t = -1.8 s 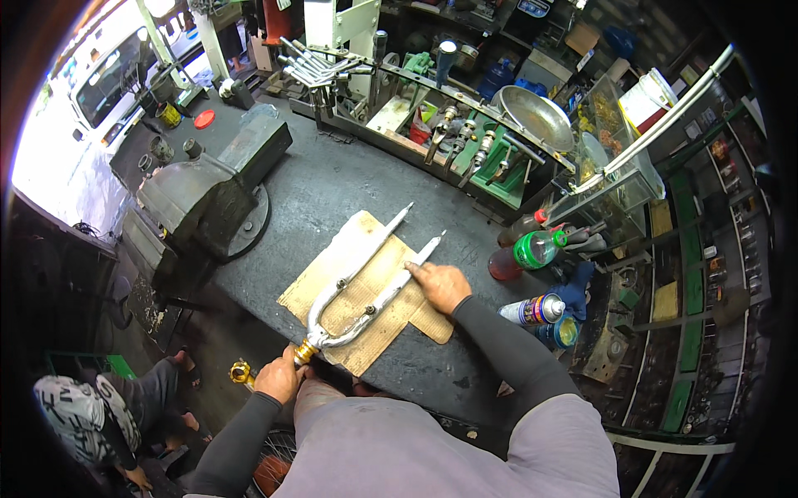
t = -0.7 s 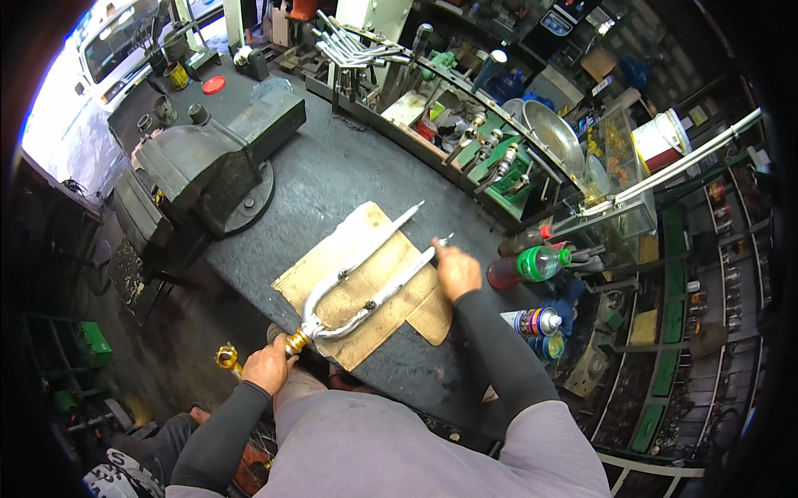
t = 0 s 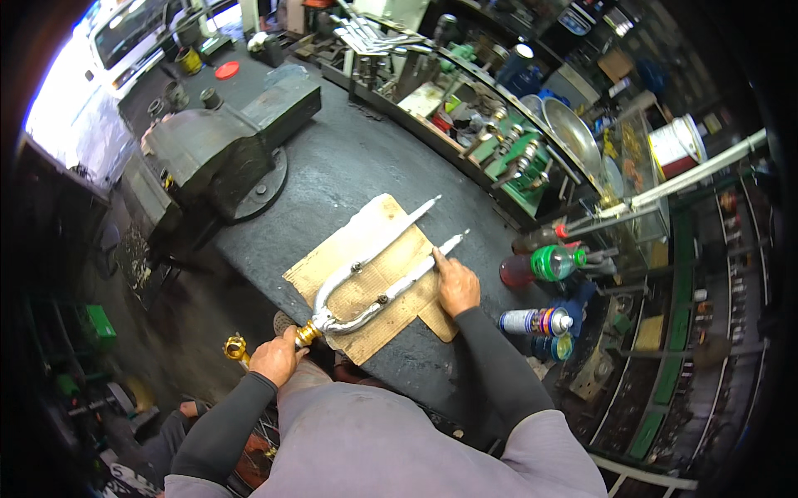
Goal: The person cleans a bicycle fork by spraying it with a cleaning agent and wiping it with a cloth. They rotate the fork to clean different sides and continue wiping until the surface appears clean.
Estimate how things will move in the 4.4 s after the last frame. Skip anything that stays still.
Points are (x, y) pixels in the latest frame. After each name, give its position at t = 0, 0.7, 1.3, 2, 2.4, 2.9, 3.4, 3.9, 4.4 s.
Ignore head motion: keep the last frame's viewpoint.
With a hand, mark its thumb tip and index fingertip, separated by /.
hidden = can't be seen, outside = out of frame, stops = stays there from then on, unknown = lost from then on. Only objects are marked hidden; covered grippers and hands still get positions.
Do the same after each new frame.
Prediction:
silver bicycle fork with gold stem: (355, 293) (344, 290) (345, 288) (346, 290) (344, 286) (354, 292) (341, 272) (330, 275) (334, 274)
left hand: (306, 352)/(290, 336) (285, 360)/(279, 364) (274, 339)/(268, 346) (281, 341)/(275, 353) (281, 337)/(276, 361) (292, 344)/(288, 356) (275, 328)/(280, 363) stops
right hand: (431, 283)/(421, 264) (408, 279)/(391, 258) (413, 261)/(398, 247) (423, 260)/(410, 236) (394, 268)/(384, 247) (388, 296)/(370, 281) (410, 237)/(393, 219) (371, 257)/(353, 236) (403, 212)/(388, 189)

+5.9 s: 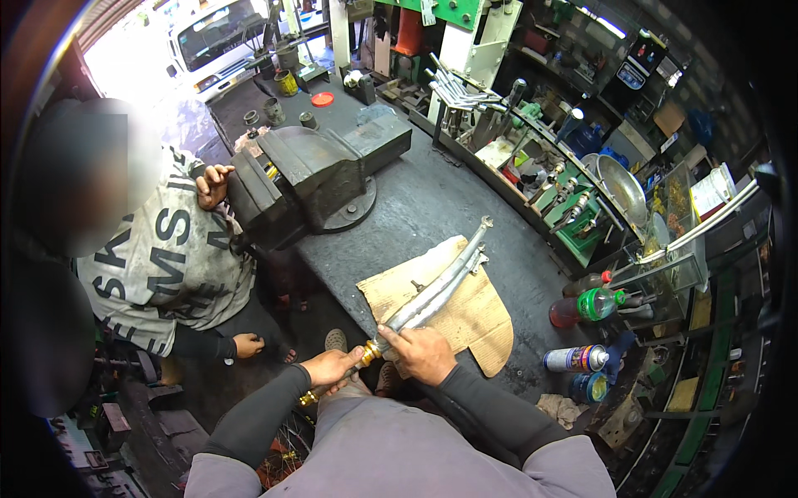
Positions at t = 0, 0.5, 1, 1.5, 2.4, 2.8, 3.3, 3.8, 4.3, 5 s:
silver bicycle fork with gold stem: (414, 308) (416, 312) (405, 296) (399, 300) (398, 300) (405, 307) (403, 303) (403, 308) stops
left hand: (362, 346)/(353, 379) (370, 346)/(361, 383) (356, 339)/(357, 380) (347, 337)/(355, 381) (345, 340)/(349, 382) (354, 340)/(350, 381) (355, 337)/(353, 381) (350, 337)/(351, 380) (342, 338)/(348, 381) (340, 341)/(344, 383)
right hand: (410, 335)/(390, 318) (427, 320)/(414, 298) (417, 308)/(403, 288) (402, 310)/(388, 287) (406, 311)/(385, 291) (425, 305)/(412, 288) (411, 320)/(386, 304) (436, 274)/(423, 254) (425, 278)/(408, 260) (450, 241)/(441, 226)

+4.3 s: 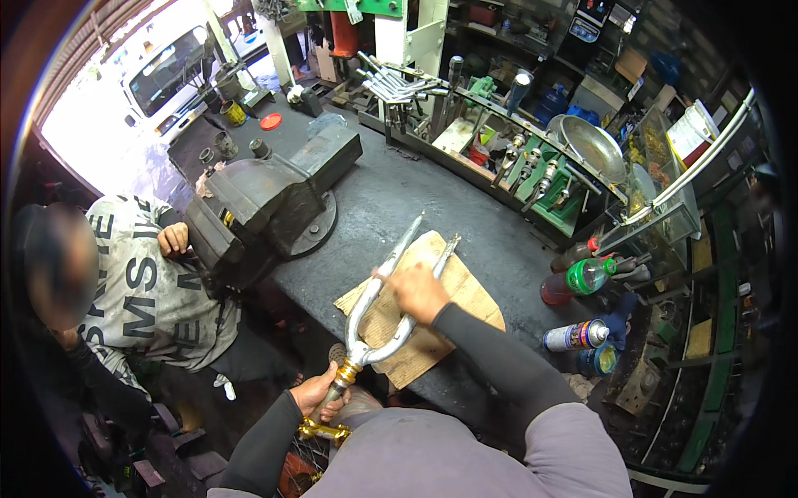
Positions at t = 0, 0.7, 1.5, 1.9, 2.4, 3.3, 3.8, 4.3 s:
silver bicycle fork with gold stem: (380, 317) (383, 319) (381, 318) (381, 318) (387, 313) (400, 322) (400, 319) (394, 319)
left hand: (333, 360)/(348, 401) (332, 363)/(345, 403) (328, 361)/(341, 404) (329, 361)/(341, 401) (337, 364)/(342, 401) (354, 370)/(347, 403) (348, 369)/(335, 399) (346, 383)/(325, 374)
right hand: (403, 284)/(382, 269) (423, 240)/(412, 226) (418, 243)/(411, 226) (418, 259)/(399, 240) (391, 321)/(369, 303) (439, 300)/(423, 281) (445, 287)/(425, 272) (481, 289)/(475, 268)

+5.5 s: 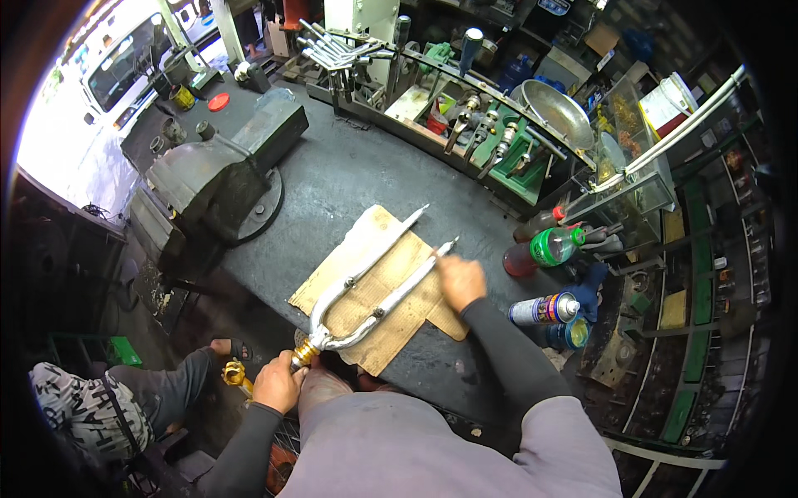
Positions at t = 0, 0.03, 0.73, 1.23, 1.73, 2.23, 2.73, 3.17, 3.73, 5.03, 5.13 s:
silver bicycle fork with gold stem: (349, 309) (350, 308) (351, 298) (360, 307) (362, 302) (363, 304) (369, 317) (372, 324) (373, 321) (365, 308) (365, 310)
left hand: (305, 370)/(290, 357) (305, 372)/(290, 359) (309, 370)/(295, 342) (302, 374)/(300, 348) (292, 364)/(292, 338) (312, 361)/(292, 343) (318, 368)/(305, 356) (323, 373)/(311, 362) (322, 374)/(310, 364) (322, 371)/(318, 371) (324, 372)/(319, 372)
right hand: (444, 267)/(435, 249) (455, 259)/(447, 240) (406, 302)/(392, 282) (427, 282)/(425, 279) (411, 290)/(407, 284) (440, 277)/(438, 281) (413, 291)/(405, 275) (419, 290)/(419, 280) (434, 287)/(428, 271) (420, 292)/(407, 278) (424, 291)/(415, 274)

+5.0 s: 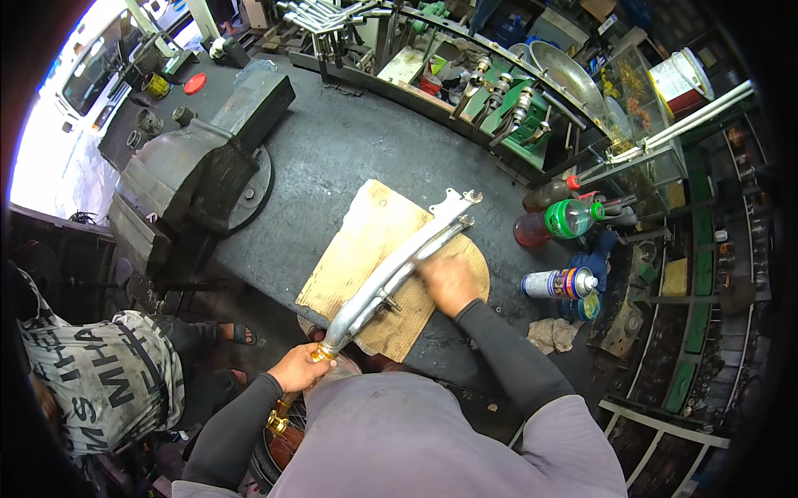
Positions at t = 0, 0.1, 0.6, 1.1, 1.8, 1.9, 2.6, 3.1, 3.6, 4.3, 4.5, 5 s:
left hand: (334, 363)/(328, 363) (335, 364)/(330, 363) (333, 360)/(327, 359) (335, 362)/(329, 364) (337, 360)/(330, 362) (339, 359)/(332, 361) (338, 350)/(330, 352) (326, 348)/(320, 347) (331, 351)/(326, 347) (326, 361)/(314, 352) stops
right hand: (428, 272)/(413, 258) (432, 270)/(421, 252) (422, 278)/(410, 267) (416, 299)/(407, 281) (379, 320)/(372, 300) (374, 327)/(369, 310) (394, 301)/(390, 294) (418, 274)/(411, 264) (418, 299)/(401, 280) (401, 277)/(390, 251) (401, 270)/(387, 251) (394, 289)/(385, 272)

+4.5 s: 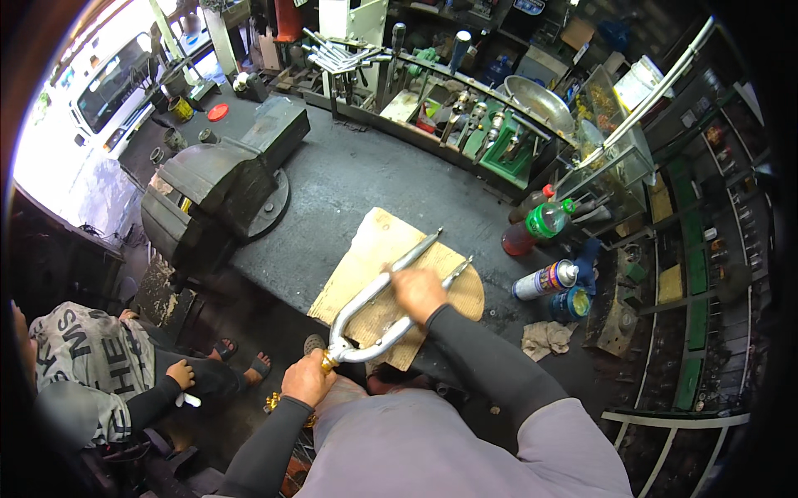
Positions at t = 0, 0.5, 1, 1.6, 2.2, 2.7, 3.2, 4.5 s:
silver bicycle fork with gold stem: (377, 314) (375, 313) (374, 312) (375, 313) (367, 311) (357, 311) (379, 313) (382, 317)
dirty beige cloth: (547, 339) (547, 339) (547, 339) (547, 339) (547, 339) (533, 339) (449, 248) (432, 245)
left hand: (331, 370)/(320, 361) (332, 371)/(319, 361) (333, 370)/(322, 359) (329, 368)/(316, 358) (312, 364)/(306, 356) (312, 365)/(303, 355) (326, 365)/(317, 353) (333, 366)/(323, 355)
right hand: (401, 281)/(388, 264) (395, 299)/(386, 284) (365, 326)/(344, 313) (378, 312)/(361, 296) (454, 283)/(451, 258) (524, 349)/(538, 330) (465, 252)/(463, 236) (420, 256)/(422, 249)

